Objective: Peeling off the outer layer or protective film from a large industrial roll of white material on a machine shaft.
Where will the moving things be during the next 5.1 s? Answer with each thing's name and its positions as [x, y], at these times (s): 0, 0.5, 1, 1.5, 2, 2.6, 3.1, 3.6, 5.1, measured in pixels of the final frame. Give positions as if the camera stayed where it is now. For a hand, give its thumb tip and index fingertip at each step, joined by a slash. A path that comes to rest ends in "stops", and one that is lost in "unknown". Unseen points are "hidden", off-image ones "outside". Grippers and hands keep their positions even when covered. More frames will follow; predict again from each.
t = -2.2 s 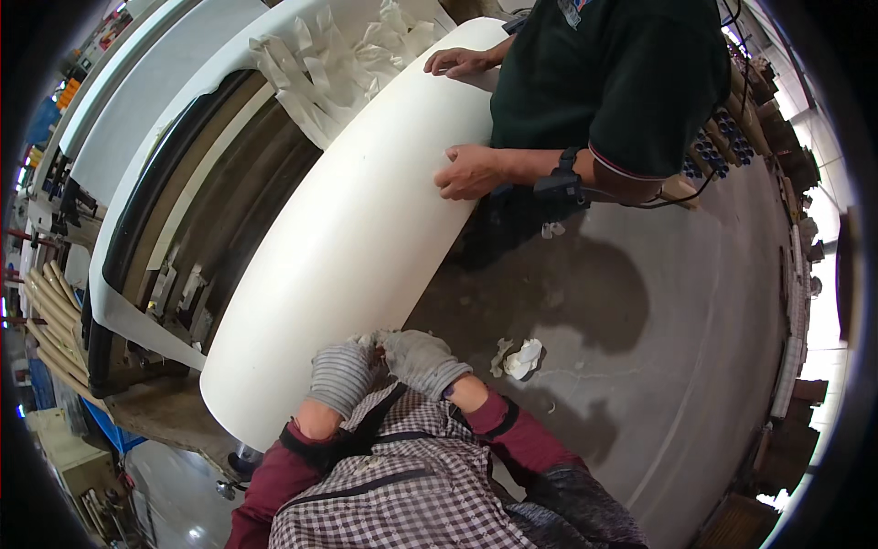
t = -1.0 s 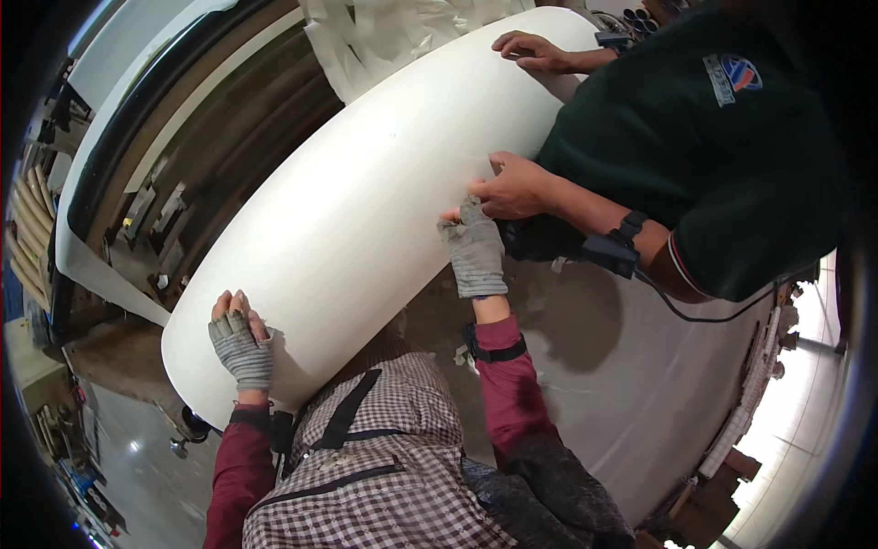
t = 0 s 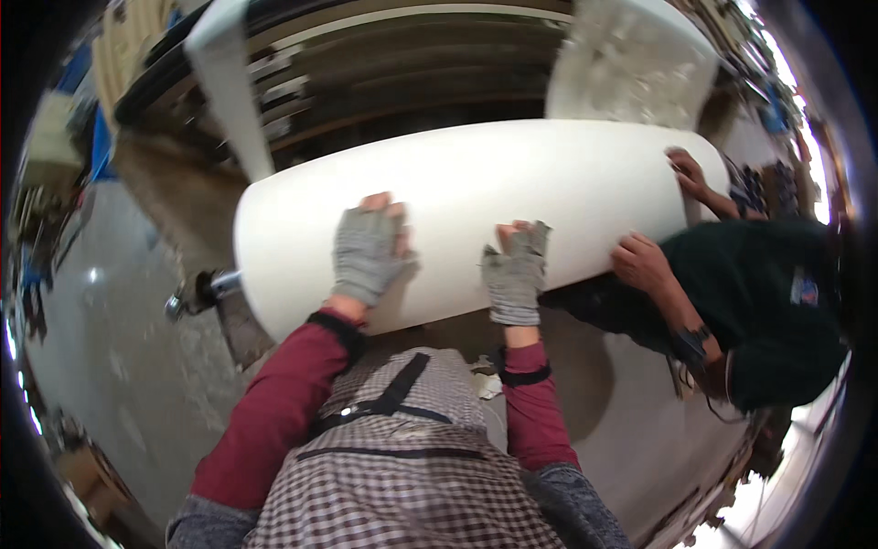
large white material roll: [460, 217] [427, 226] [385, 235] [385, 235] [391, 248] [394, 219] [418, 215] [417, 220] [396, 225]
left hand: [399, 231]/[399, 213] [334, 312]/[327, 315] [253, 341]/[256, 341] [283, 347]/[287, 342] [299, 349]/[303, 344] [303, 328]/[300, 332] [310, 331]/[309, 338] [312, 331]/[312, 336] [308, 328]/[305, 331]
right hand: [494, 250]/[506, 230] [504, 248]/[529, 214] [420, 272]/[427, 270] [316, 339]/[338, 336] [332, 330]/[348, 320] [358, 304]/[357, 311] [352, 316]/[350, 312] [347, 319]/[346, 313] [350, 307]/[349, 304]

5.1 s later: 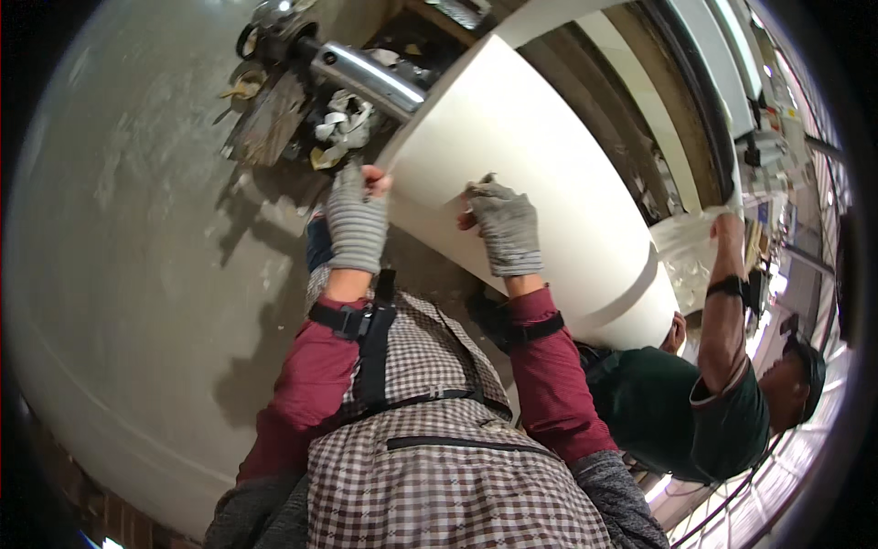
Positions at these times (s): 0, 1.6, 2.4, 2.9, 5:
large white material roll: [535, 185] [561, 181] [567, 157] [548, 200] [480, 163]
left hand: [386, 180]/[374, 179] [409, 142]/[393, 123] [507, 77]/[519, 71] [499, 109]/[520, 89] [532, 59]/[536, 50]
right hand: [467, 206]/[462, 202] [477, 196]/[500, 184] [493, 185]/[522, 155] [493, 161]/[521, 141] [415, 228]/[432, 231]

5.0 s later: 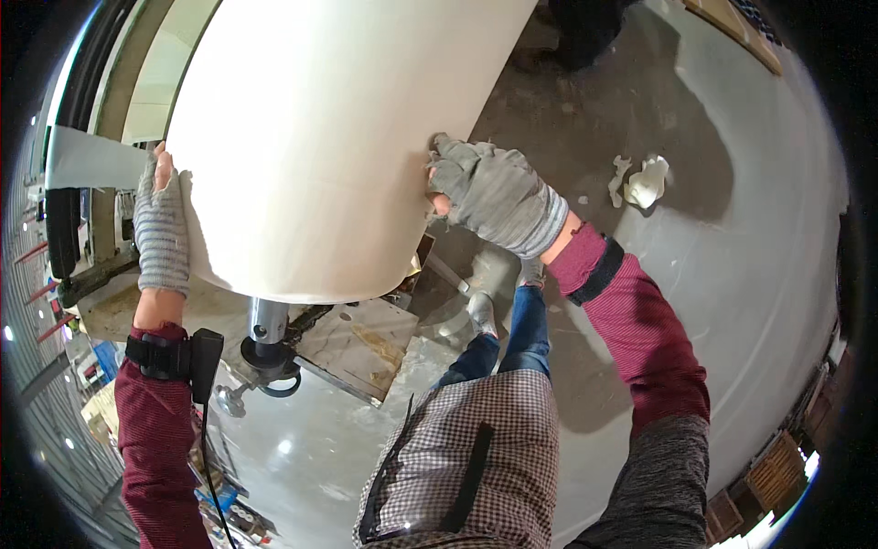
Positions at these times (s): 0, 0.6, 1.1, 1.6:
large white material roll: [336, 117] [340, 113] [351, 133] [359, 65]
left hand: [159, 157]/[165, 144] [156, 156]/[162, 145] [171, 157]/[175, 148] [194, 147]/[194, 140]
right hand: [440, 198]/[441, 169] [439, 196]/[434, 159] [465, 196]/[460, 172] [480, 209]/[464, 203]

